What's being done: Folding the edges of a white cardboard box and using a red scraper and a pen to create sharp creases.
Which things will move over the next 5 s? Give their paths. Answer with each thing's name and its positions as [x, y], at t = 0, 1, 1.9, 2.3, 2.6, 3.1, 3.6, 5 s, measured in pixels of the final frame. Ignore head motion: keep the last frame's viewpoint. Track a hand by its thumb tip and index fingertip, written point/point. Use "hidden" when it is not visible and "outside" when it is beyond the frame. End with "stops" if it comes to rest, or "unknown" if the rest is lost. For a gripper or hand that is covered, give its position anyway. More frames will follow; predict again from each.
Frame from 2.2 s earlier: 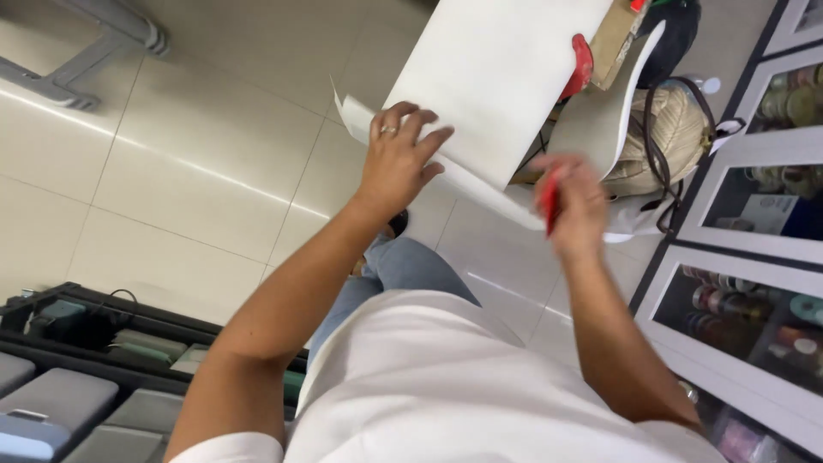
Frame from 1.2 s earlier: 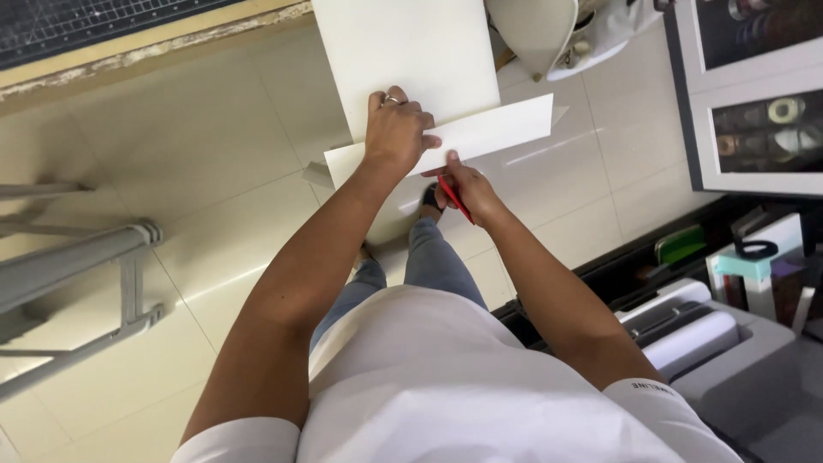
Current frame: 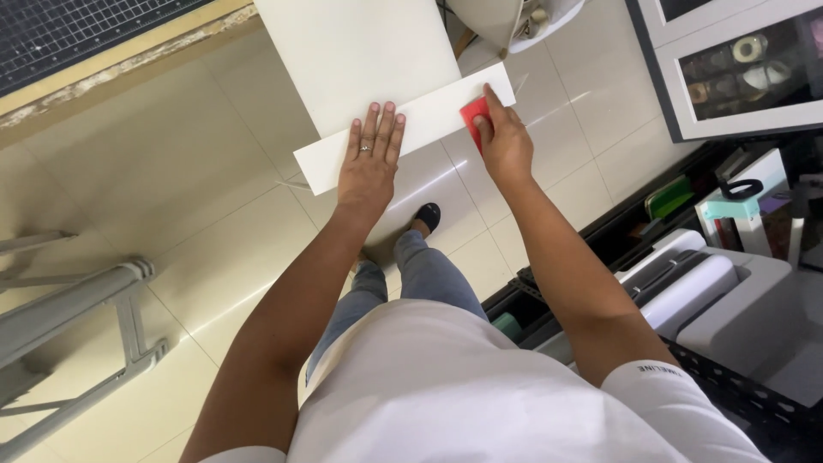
red plastic scraper: [477, 120] [517, 92] [383, 152] [377, 155] [470, 109] [397, 143] [421, 135] [484, 108]
left hand: [394, 165]/[401, 118] [398, 163]/[399, 114] [381, 170]/[360, 116] [380, 170]/[358, 117] [380, 169]/[355, 118] [380, 171]/[358, 120] [380, 171]/[360, 118] [345, 192]/[265, 139]
right hand: [480, 119]/[489, 88] [516, 101]/[539, 69] [386, 166]/[389, 130] [387, 170]/[381, 136] [467, 127]/[481, 108] [404, 163]/[401, 142] [433, 147]/[424, 117] [485, 120]/[501, 85]

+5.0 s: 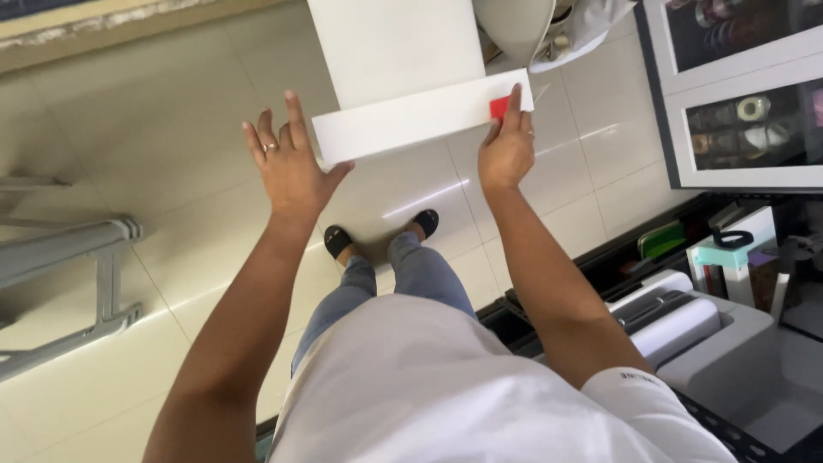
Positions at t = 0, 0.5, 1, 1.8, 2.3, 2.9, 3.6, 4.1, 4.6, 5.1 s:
white cardboard box: [424, 117] [440, 113] [440, 112] [434, 114] stops
red plastic scraper: [502, 108] [499, 107] [405, 120] [418, 114] [353, 132] [351, 149] [340, 145] [352, 167] [497, 105] [494, 99]
left hand: [355, 165]/[287, 95] [375, 157]/[301, 93] [371, 160]/[305, 96] [351, 149]/[307, 105] [329, 150]/[310, 103] [367, 161]/[307, 92] [365, 164]/[318, 95] [368, 161]/[321, 99] [369, 167]/[321, 97] [362, 165]/[317, 100]
right hand: [501, 120]/[521, 87] [497, 125]/[515, 86] [413, 146]/[413, 119] [435, 138]/[426, 95] [389, 125]/[344, 121] [379, 138]/[350, 144] [366, 133]/[341, 137] [372, 150]/[351, 157] [497, 117]/[514, 87] [481, 122]/[492, 106]

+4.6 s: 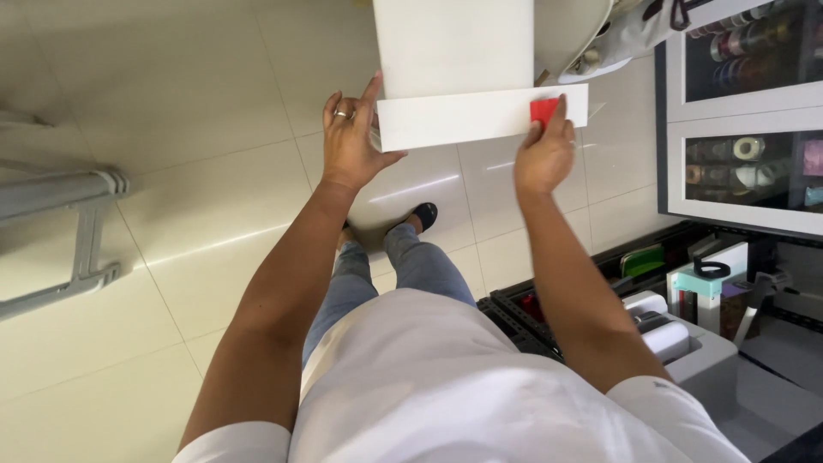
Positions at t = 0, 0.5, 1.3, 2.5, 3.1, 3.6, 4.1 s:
white cardboard box: [484, 116] [485, 111] [438, 122] [443, 121] [437, 123] stops
red plastic scraper: [544, 112] [544, 106] [534, 116] [490, 117] [542, 96] [538, 120] [568, 140]
left hand: [406, 156]/[375, 76] [400, 153]/[371, 79] [346, 156]/[310, 78] [474, 157]/[485, 121] [481, 137]/[492, 103] [482, 137]/[494, 102] [518, 121]/[541, 117]
right hand: [541, 123]/[565, 96] [527, 126]/[540, 113] [533, 133]/[552, 108] [501, 132]/[500, 100] [556, 106]/[550, 80] [557, 119]/[538, 110] [572, 150]/[561, 119]

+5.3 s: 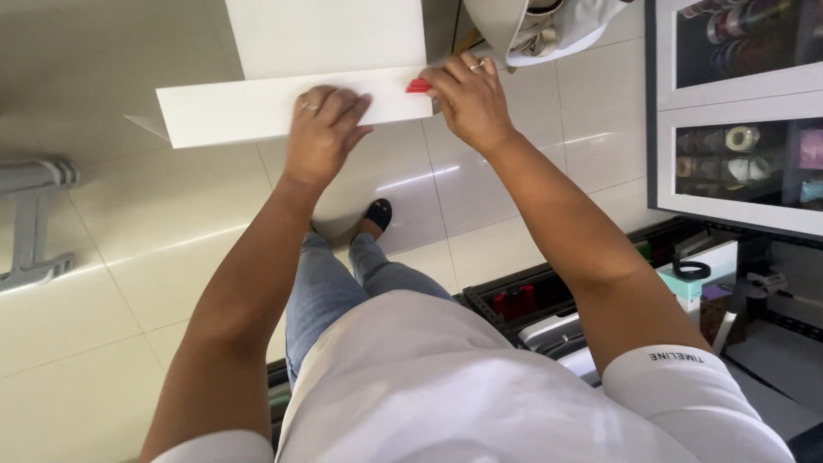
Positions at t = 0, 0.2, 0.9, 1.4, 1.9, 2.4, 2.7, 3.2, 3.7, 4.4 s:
white cardboard box: [298, 108] [296, 106] [286, 101] [284, 100] [291, 102] [341, 98] [353, 96] stops
red plastic scraper: [419, 86] [418, 86] [345, 93] [293, 89] [325, 96] [336, 98] [335, 107] [299, 88] [273, 115] [241, 116]
left hand: [373, 124]/[367, 97] [341, 125]/[324, 103] [331, 125]/[305, 102] [331, 126]/[274, 92] [243, 145]/[92, 59] [297, 138]/[161, 71] [315, 137]/[185, 73] [304, 138]/[182, 71] [303, 139]/[190, 78] [297, 138]/[188, 81]
right hand: [439, 88]/[427, 81] [435, 88]/[430, 81] [359, 95]/[360, 89] [294, 94]/[293, 87] [343, 95]/[321, 84] [355, 100]/[335, 86] [355, 107]/[334, 95] [322, 89]/[297, 73] [304, 110]/[270, 103] [275, 118]/[238, 107]

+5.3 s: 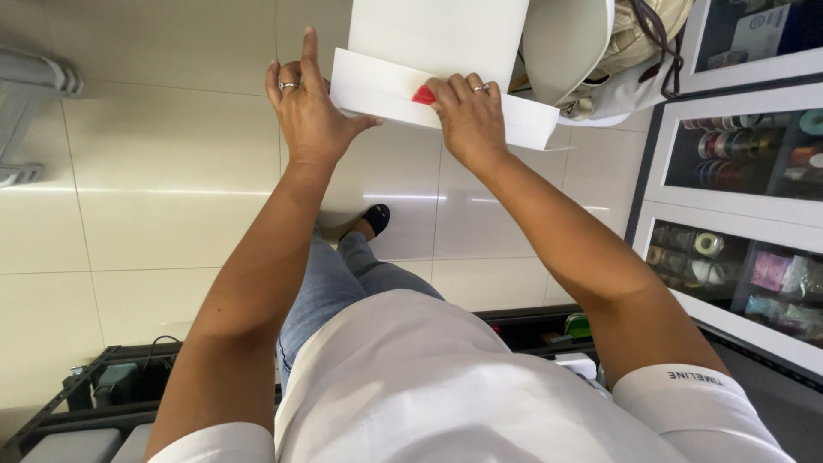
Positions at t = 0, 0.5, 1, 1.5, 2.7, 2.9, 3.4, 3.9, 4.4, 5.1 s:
red plastic scraper: [424, 95] [373, 85] [350, 80] [454, 98] [349, 79] [444, 92] [372, 87] [334, 73] [337, 91] [325, 89]
left hand: [384, 122]/[306, 33] [382, 123]/[299, 35] [374, 114]/[298, 36] [374, 117]/[305, 25] [335, 82]/[327, 22] [326, 79]/[325, 20] [321, 91]/[322, 21] [327, 89]/[316, 24] [331, 96]/[324, 32] [331, 95]/[322, 34]
right hand: [439, 103]/[431, 86] [391, 92]/[380, 74] [369, 88]/[357, 69] [462, 116]/[468, 82] [355, 100]/[365, 65] [443, 111]/[465, 83] [386, 109]/[382, 74] [374, 88]/[337, 65] [366, 93]/[341, 86] [370, 96]/[335, 80]

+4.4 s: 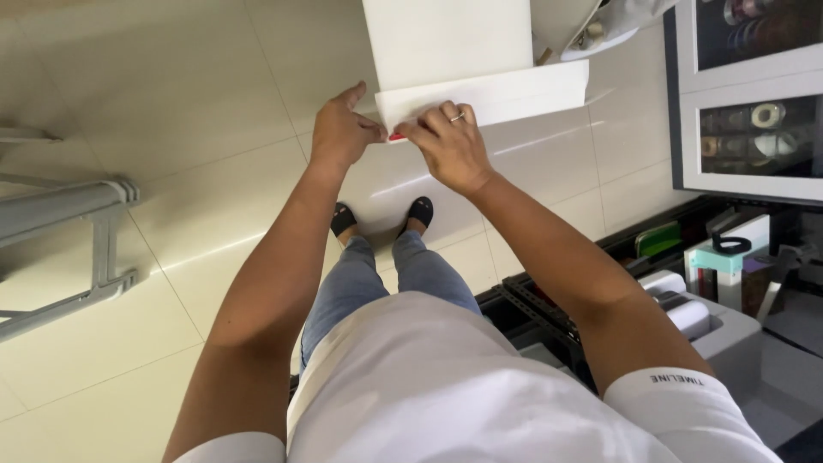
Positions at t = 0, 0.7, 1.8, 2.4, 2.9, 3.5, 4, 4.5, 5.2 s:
red plastic scraper: [397, 135] [385, 136] [431, 118] [413, 122] [438, 115] [389, 128] [392, 135] [395, 107] [523, 101]
right hand: [423, 126]/[400, 129] [424, 126]/[392, 126] [432, 136]/[447, 112] [409, 140]/[424, 116] [432, 130]/[453, 108] [388, 142]/[400, 119] [431, 134]/[402, 127] [409, 115]/[401, 96] [524, 117]/[545, 91]

